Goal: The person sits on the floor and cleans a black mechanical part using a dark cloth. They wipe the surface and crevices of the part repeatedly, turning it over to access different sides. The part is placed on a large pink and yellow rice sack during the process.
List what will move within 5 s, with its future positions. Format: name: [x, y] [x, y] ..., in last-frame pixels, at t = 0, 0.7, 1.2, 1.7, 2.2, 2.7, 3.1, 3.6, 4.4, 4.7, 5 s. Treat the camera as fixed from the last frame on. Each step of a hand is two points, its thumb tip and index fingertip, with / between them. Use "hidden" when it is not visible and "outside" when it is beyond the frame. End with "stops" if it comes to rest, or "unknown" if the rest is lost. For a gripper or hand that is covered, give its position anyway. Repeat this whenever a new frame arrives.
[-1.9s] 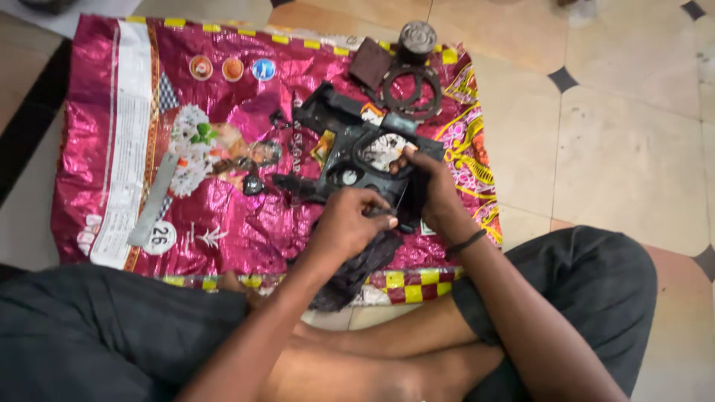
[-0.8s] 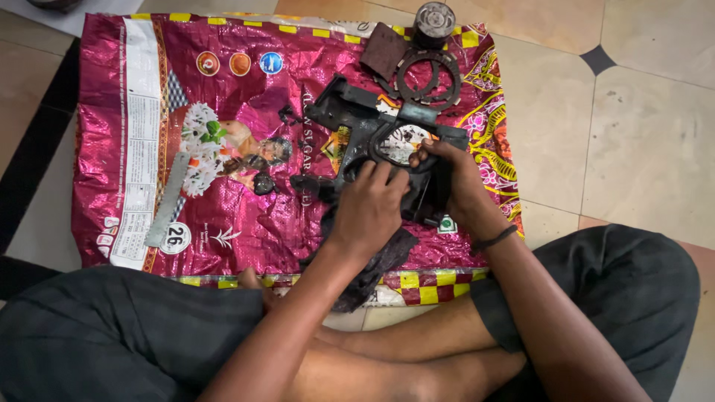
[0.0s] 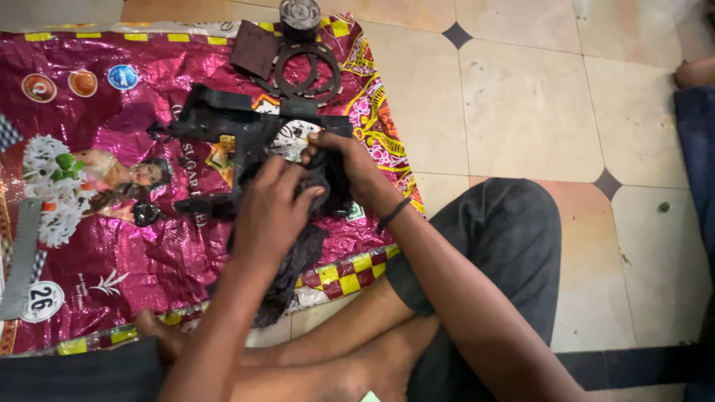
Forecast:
black mechanical part: [268, 140] [261, 142] [272, 159] [266, 157] [273, 164] [272, 154] [271, 159] [268, 149] stops
dark cloth: [288, 255] [280, 263] [267, 264] [280, 264] [275, 265] [286, 263] [280, 264] [273, 251] [287, 254] [288, 261] [285, 263]
left hand: [320, 190]/[304, 172] [301, 179]/[301, 169] [233, 170]/[221, 170] [297, 194]/[285, 179] [233, 179]/[224, 164] [306, 184]/[291, 183] [268, 182]/[267, 171] [304, 198]/[320, 175] [307, 201]/[325, 174] [308, 197]/[323, 178] [306, 194]/[304, 176]

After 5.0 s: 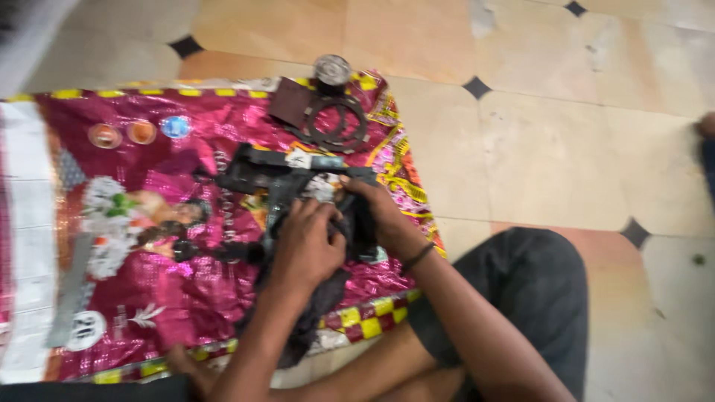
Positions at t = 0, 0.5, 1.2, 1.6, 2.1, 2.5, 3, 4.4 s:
black mechanical part: [299, 192] [300, 186] [325, 197] [320, 191] [320, 190] [335, 194] [344, 183] [330, 185]
dark cloth: [311, 296] [311, 289] [318, 294] [343, 279] [341, 285] [311, 294] [306, 313] [300, 262]
left hand: [334, 231]/[333, 214] [326, 206]/[318, 192] [293, 215]/[295, 210] [369, 210]/[374, 194] [350, 244]/[366, 224] [326, 227]/[328, 217] [340, 273]/[340, 265] [366, 225]/[377, 198]
right hand: [347, 180]/[340, 194] [365, 162]/[340, 184] [380, 149]/[359, 184] [381, 151]/[367, 179] [384, 154]/[372, 183] [399, 149]/[374, 174] [424, 135]/[386, 173] [396, 143]/[370, 174]

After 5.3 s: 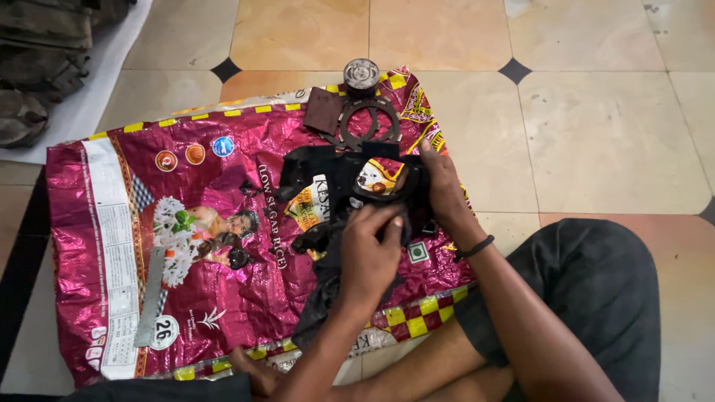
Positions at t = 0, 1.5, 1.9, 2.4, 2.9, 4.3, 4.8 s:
black mechanical part: [360, 192] [364, 184] [366, 176] [369, 173] [369, 184] [370, 183] [362, 183]
dark cloth: [333, 274] [340, 269] [344, 258] [346, 260] [370, 287] [368, 286] [329, 271]
left hand: [398, 222]/[401, 208] [406, 224]/[407, 211] [415, 221]/[409, 200] [424, 225]/[413, 205] [397, 216]/[386, 215] [386, 224]/[388, 221] [387, 231]/[402, 207]
right hand: [426, 143]/[404, 178] [434, 140]/[412, 164] [438, 135]/[414, 165] [442, 134]/[418, 168] [435, 142]/[415, 156] [434, 138]/[417, 160] [429, 142]/[408, 175]

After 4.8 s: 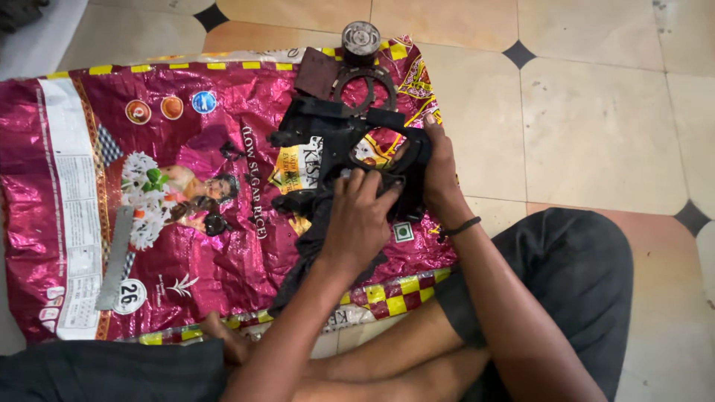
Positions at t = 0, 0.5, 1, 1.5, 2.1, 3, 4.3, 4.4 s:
black mechanical part: [357, 156] [365, 160] [356, 158] [353, 154] [353, 154] [361, 165] [370, 159] [369, 167]
dark cloth: [318, 246] [343, 266] [316, 252] [323, 257] [325, 248] [319, 262] [334, 254] [338, 256]
left hand: [381, 208]/[399, 185] [363, 182]/[361, 180] [381, 186]/[381, 180] [394, 184]/[381, 176] [390, 181]/[391, 165] [380, 212]/[382, 189] [404, 217]/[416, 188] [403, 216]/[412, 188]
right hand: [432, 120]/[407, 153] [434, 121]/[408, 152] [433, 120]/[408, 147] [433, 121]/[406, 152] [431, 117]/[410, 143] [437, 119]/[410, 151] [451, 122]/[431, 130] [449, 125]/[429, 133]

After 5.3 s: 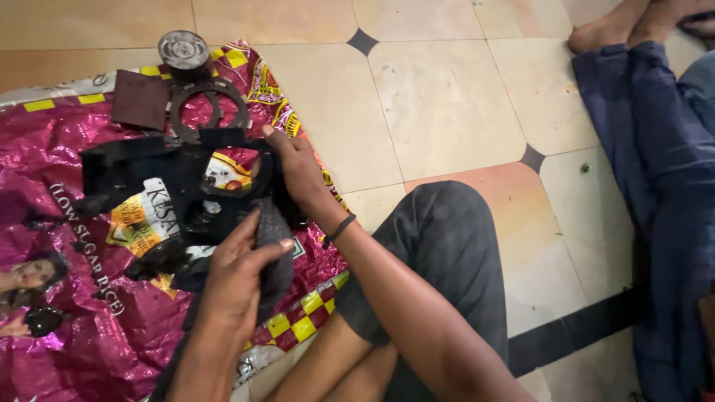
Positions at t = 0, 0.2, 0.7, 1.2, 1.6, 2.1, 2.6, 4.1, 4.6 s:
black mechanical part: [201, 195] [204, 196] [203, 190] [200, 189] [201, 189] [198, 191] [189, 190] [226, 191] [215, 194]
dark cloth: [263, 279] [255, 296] [204, 311] [213, 296] [209, 303] [207, 302] [196, 303] [211, 322] [211, 322]
left hand: [285, 247]/[268, 209] [274, 232]/[264, 210] [251, 218]/[245, 208] [270, 204]/[273, 181] [272, 207]/[272, 202] [271, 207]/[267, 196] [268, 215]/[269, 204] outside outside
right hand: [270, 131]/[256, 161] [271, 132]/[256, 158] [270, 132]/[264, 166] [268, 132]/[261, 168] [267, 132]/[259, 165] [267, 132]/[258, 172] [261, 144]/[258, 155] [284, 126]/[266, 149] [272, 131]/[256, 167]

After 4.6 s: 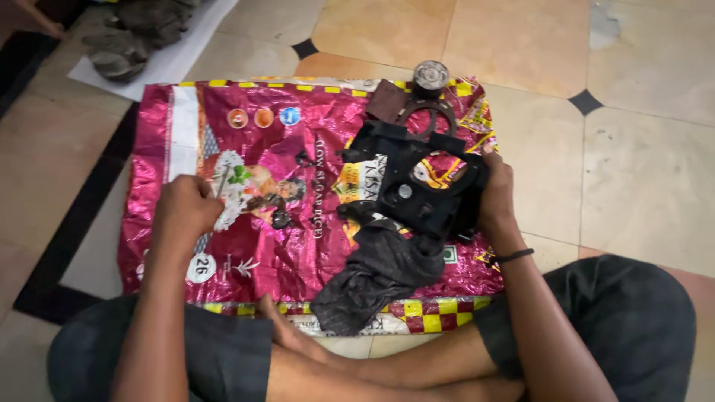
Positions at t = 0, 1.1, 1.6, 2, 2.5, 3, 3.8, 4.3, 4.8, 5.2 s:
flat metal blade: [221, 190] [419, 198] [415, 195] [417, 196] [416, 196] [410, 201] [412, 193] [417, 200] [423, 216] [405, 193]
left hand: [219, 204]/[210, 197] [417, 202]/[419, 194] [413, 194]/[418, 189] [417, 197]/[421, 188] [413, 194]/[417, 187] [406, 198]/[407, 192] [413, 194]/[413, 186] [413, 200]/[417, 194] [417, 206]/[418, 202] [405, 190]/[404, 184]

